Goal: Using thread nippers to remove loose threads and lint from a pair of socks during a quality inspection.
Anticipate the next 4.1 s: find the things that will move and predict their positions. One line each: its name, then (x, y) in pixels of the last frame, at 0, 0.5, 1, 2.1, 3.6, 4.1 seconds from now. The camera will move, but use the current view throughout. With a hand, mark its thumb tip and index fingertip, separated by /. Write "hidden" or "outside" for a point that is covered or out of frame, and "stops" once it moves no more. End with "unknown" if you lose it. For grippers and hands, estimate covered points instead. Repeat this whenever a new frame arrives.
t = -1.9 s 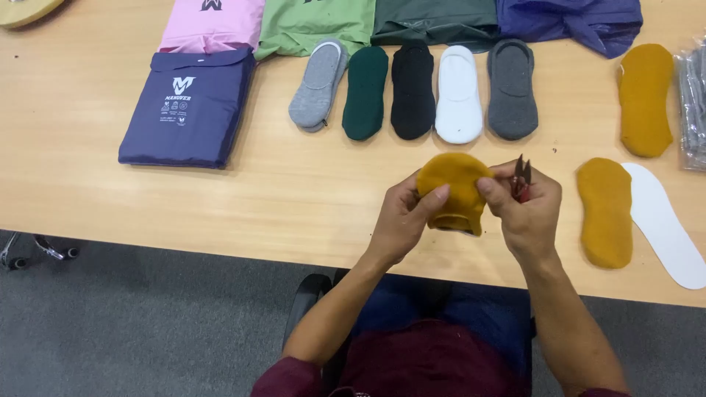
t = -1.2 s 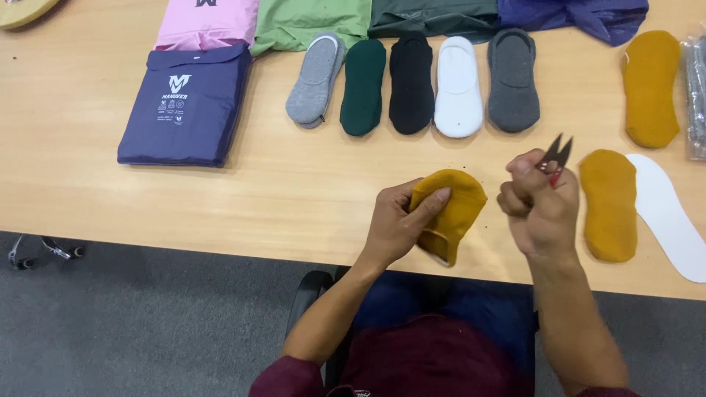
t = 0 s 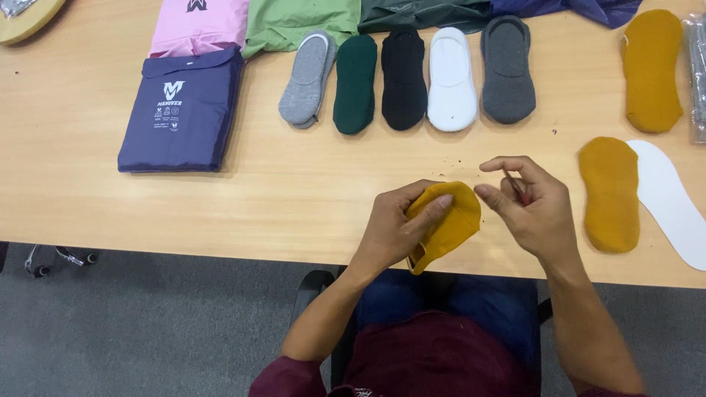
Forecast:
mustard yellow no-show sock: (450, 223) (451, 226) (449, 209) (451, 204) (451, 211) (453, 212)
red-handled thread nippers: (517, 189) (534, 174) (514, 219) (516, 207) (497, 197) (500, 198)
left hand: (450, 199)/(457, 191) (452, 205)/(457, 200) (446, 185)/(452, 187) (434, 181)/(442, 172) (447, 195)/(448, 193) (450, 198)/(453, 193)
right hand: (478, 190)/(484, 170) (496, 172)/(488, 181) (466, 208)/(474, 190) (477, 186)/(481, 183) (479, 195)/(481, 204) (478, 197)/(484, 211)

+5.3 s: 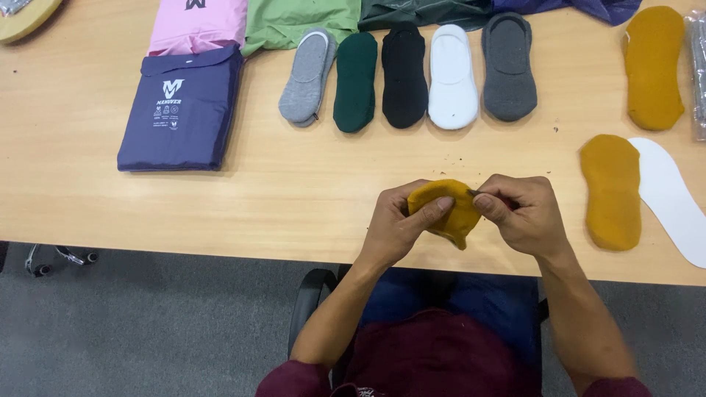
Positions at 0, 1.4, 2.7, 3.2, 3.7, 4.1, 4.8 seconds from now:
mustard yellow no-show sock: (450, 212) (453, 227) (450, 237) (452, 236) (454, 236) (458, 221) (453, 234)
red-handled thread nippers: (485, 197) (490, 203) (496, 208) (496, 210) (499, 211) (503, 194) (496, 208)
left hand: (451, 199)/(456, 192) (458, 215)/(468, 198) (462, 230)/(470, 219) (467, 226)/(473, 215) (467, 227)/(472, 215) (463, 210)/(471, 199) (461, 228)/(474, 209)
right hand: (471, 191)/(474, 212) (474, 207)/(476, 208) (473, 210)/(479, 210) (471, 209)/(478, 206) (479, 211)/(483, 210) (498, 198)/(493, 190) (483, 221)/(486, 213)

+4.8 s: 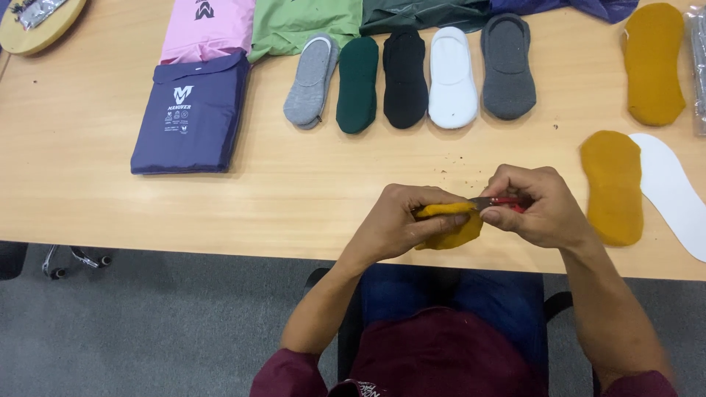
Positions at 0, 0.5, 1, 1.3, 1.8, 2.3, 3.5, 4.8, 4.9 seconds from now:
mustard yellow no-show sock: (451, 227) (454, 216) (450, 200) (453, 205) (451, 203) (453, 202) (451, 190) (449, 200) (449, 200)
red-handled thread nippers: (494, 203) (508, 197) (524, 186) (505, 194) (493, 189) (498, 185) (515, 159) (497, 176) (499, 177)
left hand: (458, 221)/(472, 203) (463, 205)/(470, 192) (443, 187)/(451, 179) (450, 194)/(453, 182) (449, 191)/(451, 182) (446, 191)/(450, 182) (418, 165)/(441, 169) (436, 177)/(448, 182) (437, 178)/(451, 182)
right hand: (481, 215)/(485, 208) (475, 214)/(480, 186) (488, 166)/(486, 169) (465, 190)/(471, 177) (476, 188)/(491, 180) (484, 180)/(494, 178) (483, 159)/(479, 161) (488, 171)/(491, 194) (487, 174)/(491, 191)

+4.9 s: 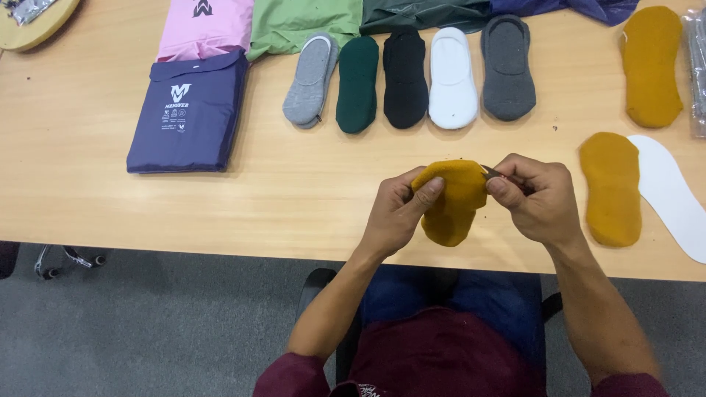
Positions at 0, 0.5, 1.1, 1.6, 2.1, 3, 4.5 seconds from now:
mustard yellow no-show sock: (451, 201) (450, 205) (448, 213) (453, 217) (460, 220) (454, 228) (457, 228)
red-handled thread nippers: (501, 178) (501, 176) (499, 186) (501, 189) (500, 195) (495, 200) (505, 202)
left hand: (439, 179)/(453, 183) (442, 184)/(454, 192) (444, 193)/(457, 197) (456, 203)/(464, 204) (463, 211)/(469, 210) (461, 217)/(463, 220) (469, 214)/(476, 210)
right hand: (489, 174)/(492, 192) (486, 172)/(488, 193) (484, 190)/(489, 200) (485, 195)/(488, 201) (482, 198)/(489, 210) (477, 203)/(489, 216) (486, 206)/(495, 209)

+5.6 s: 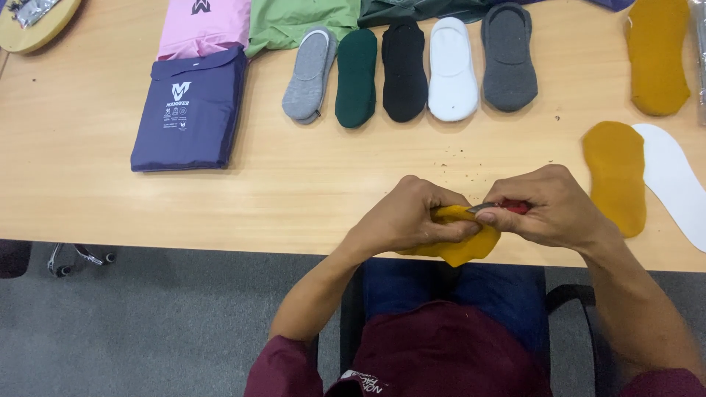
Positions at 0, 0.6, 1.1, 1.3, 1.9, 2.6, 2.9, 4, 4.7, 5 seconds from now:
mustard yellow no-show sock: (459, 238) (459, 241) (454, 241) (454, 242) (456, 238) (448, 230) (450, 217) (455, 187) (454, 185) (458, 178)
red-handled thread nippers: (498, 207) (495, 206) (498, 202) (492, 206) (507, 192) (530, 176) (542, 168) (477, 168) (480, 168) (491, 164)
left hand: (472, 228)/(468, 230) (481, 230)/(454, 237) (475, 231)/(472, 228) (478, 230)/(455, 237) (475, 230)/(456, 235) (472, 212)/(456, 223) (468, 197)/(471, 202) (431, 167)/(463, 175) (432, 171)/(458, 184) (432, 170)/(457, 180)
right hand: (481, 219)/(484, 217) (478, 223)/(484, 210) (482, 217)/(486, 209) (472, 220)/(476, 215) (486, 198)/(486, 197) (513, 160)/(512, 179) (509, 159)/(503, 166) (458, 169)/(484, 161) (462, 167)/(483, 164) (475, 160)/(487, 154)

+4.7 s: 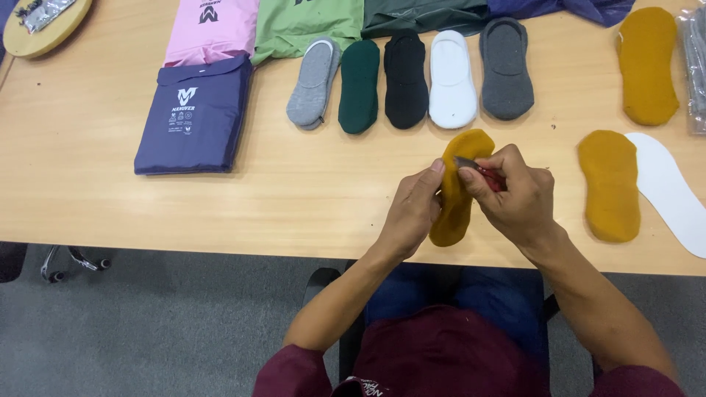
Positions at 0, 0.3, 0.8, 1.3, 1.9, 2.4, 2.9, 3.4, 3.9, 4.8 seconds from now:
mustard yellow no-show sock: (456, 187) (459, 181) (466, 180) (449, 178) (443, 173) (444, 174) (451, 171) (455, 179) (447, 180) (451, 184)
red-handled thread nippers: (481, 171) (492, 167) (520, 147) (487, 194) (519, 194) (495, 193) (548, 170) (535, 153) (485, 156) (485, 157)
left hand: (435, 173)/(460, 187) (435, 173)/(459, 184) (441, 156)/(465, 155) (412, 147)/(433, 134) (400, 144)/(422, 130) (404, 145)/(424, 130) (423, 152)/(444, 145) (417, 153)/(444, 144) (402, 160)/(428, 144) (410, 164)/(434, 147)
right hand: (464, 169)/(484, 167) (476, 163)/(488, 158) (494, 143)/(495, 154) (451, 191)/(457, 173) (477, 190)/(484, 161) (465, 200)/(468, 198) (507, 164)/(511, 147) (505, 143)/(496, 147) (490, 154)/(476, 173) (489, 155)/(480, 178)

